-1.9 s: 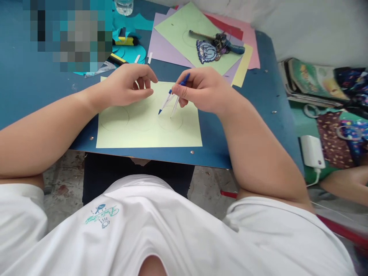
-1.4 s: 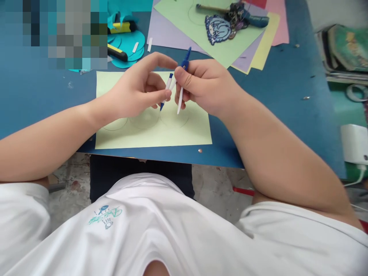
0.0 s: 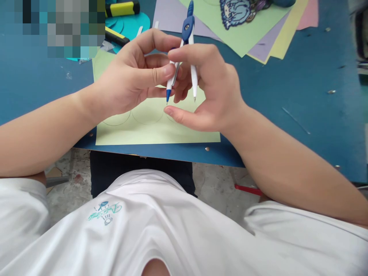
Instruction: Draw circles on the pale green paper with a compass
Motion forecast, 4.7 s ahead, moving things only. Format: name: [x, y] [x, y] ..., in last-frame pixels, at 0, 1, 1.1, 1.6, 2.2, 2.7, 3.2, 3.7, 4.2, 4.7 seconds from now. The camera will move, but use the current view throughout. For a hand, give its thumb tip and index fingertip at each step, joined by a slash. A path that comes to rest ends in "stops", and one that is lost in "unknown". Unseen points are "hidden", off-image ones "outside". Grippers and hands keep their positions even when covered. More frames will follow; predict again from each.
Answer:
blue and white drawing compass: [184, 55] [183, 58] [183, 57] [183, 58] [184, 58] [184, 58] [181, 69] [183, 82] [184, 75] [187, 75]
pale green paper with six circles: [156, 106] [156, 106] [156, 106] [156, 106] [156, 106] [156, 106] [156, 106] [156, 106] [167, 114] [162, 110]
left hand: [184, 69]/[173, 50] [196, 68]/[174, 54] [183, 79]/[170, 54] [188, 68]/[171, 53] [185, 72]/[172, 55] [179, 79]/[175, 53] [182, 87]/[172, 63] [173, 99]/[173, 71] [132, 99]/[134, 51] [123, 75]/[114, 76]
right hand: [157, 113]/[163, 66] [161, 105]/[165, 83] [160, 107]/[165, 83] [160, 105]/[162, 82] [160, 103]/[154, 71] [161, 110]/[158, 69] [194, 77]/[176, 46] [174, 68]/[184, 66] [190, 61]/[184, 61] [199, 51]/[194, 55]

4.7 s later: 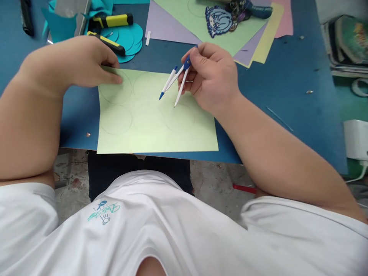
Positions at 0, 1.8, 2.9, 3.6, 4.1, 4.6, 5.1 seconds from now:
blue and white drawing compass: [178, 79] [175, 77] [163, 80] [172, 80] [162, 80] [169, 78] [168, 80]
pale green paper with six circles: [156, 111] [142, 99] [140, 101] stops
left hand: [119, 79]/[111, 80] [109, 64]/[95, 57] [105, 65]/[101, 58] [110, 68]/[101, 59] [118, 65]/[113, 54] [153, 100]/[155, 99] [154, 100]/[152, 103]
right hand: [187, 57]/[184, 61] [184, 65]/[185, 57] [167, 52]/[163, 65] [178, 65]/[182, 75] [171, 64]/[165, 73] [180, 61]/[173, 69] [180, 60]/[172, 70]

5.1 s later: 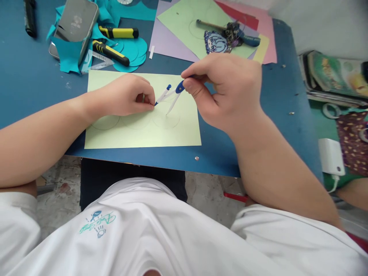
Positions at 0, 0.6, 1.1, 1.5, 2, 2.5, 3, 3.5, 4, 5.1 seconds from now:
blue and white drawing compass: [173, 94] [172, 93] [170, 94] [169, 94] [167, 93] [182, 98] [175, 118] [158, 110] [162, 102] [183, 96]
left hand: [157, 111]/[154, 113] [154, 108]/[152, 111] [157, 109]/[150, 110] [152, 112]/[148, 110] [148, 116]/[151, 102] [145, 115]/[147, 104] [148, 110]/[148, 92] [154, 94]/[146, 87] [152, 94]/[144, 88] [147, 98]/[144, 92]
right hand: [187, 79]/[177, 85] [185, 76]/[174, 82] [181, 78]/[170, 81] [181, 75]/[169, 85] [172, 73]/[171, 86] [192, 87]/[204, 97] [168, 102]/[190, 117] [158, 85]/[172, 94] [170, 74]/[187, 85] [189, 74]/[186, 83]

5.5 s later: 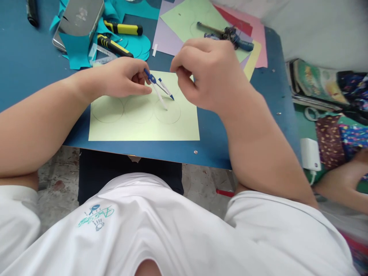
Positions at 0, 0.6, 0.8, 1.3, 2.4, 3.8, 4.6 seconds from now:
blue and white drawing compass: [159, 87] [159, 88] [159, 87] [163, 87] [168, 92] [181, 86] [180, 88]
left hand: [147, 92]/[145, 88] [147, 88]/[142, 88] [149, 88]/[144, 87] [155, 93]/[145, 86] [167, 93]/[145, 95] [146, 96]/[147, 92] [146, 97]/[146, 92]
right hand: [183, 71]/[170, 75] [173, 83]/[176, 85] [171, 80]/[172, 81] [165, 74]/[154, 54] [157, 81]/[164, 88] [188, 71]/[181, 80] [186, 71]/[178, 83]

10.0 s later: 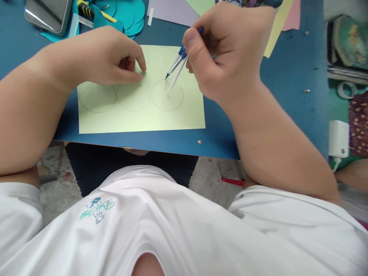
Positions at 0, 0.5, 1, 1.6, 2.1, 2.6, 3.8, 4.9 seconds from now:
blue and white drawing compass: [179, 62] [179, 60] [173, 66] [173, 64] [176, 67] [177, 63] [174, 63] [165, 67]
left hand: [138, 77]/[140, 75] [137, 73]/[141, 69] [106, 15]/[106, 15] [121, 50]/[117, 41] [111, 56]/[105, 57] [113, 57]/[102, 57] [120, 60]/[110, 58] [115, 56]/[109, 58]
right hand: [188, 32]/[180, 61] [188, 33]/[181, 59] [165, 56]/[171, 67] [161, 57]/[169, 65] [158, 76]/[163, 56] [159, 79]/[167, 75] [150, 70]/[158, 70] [155, 56]/[161, 74]

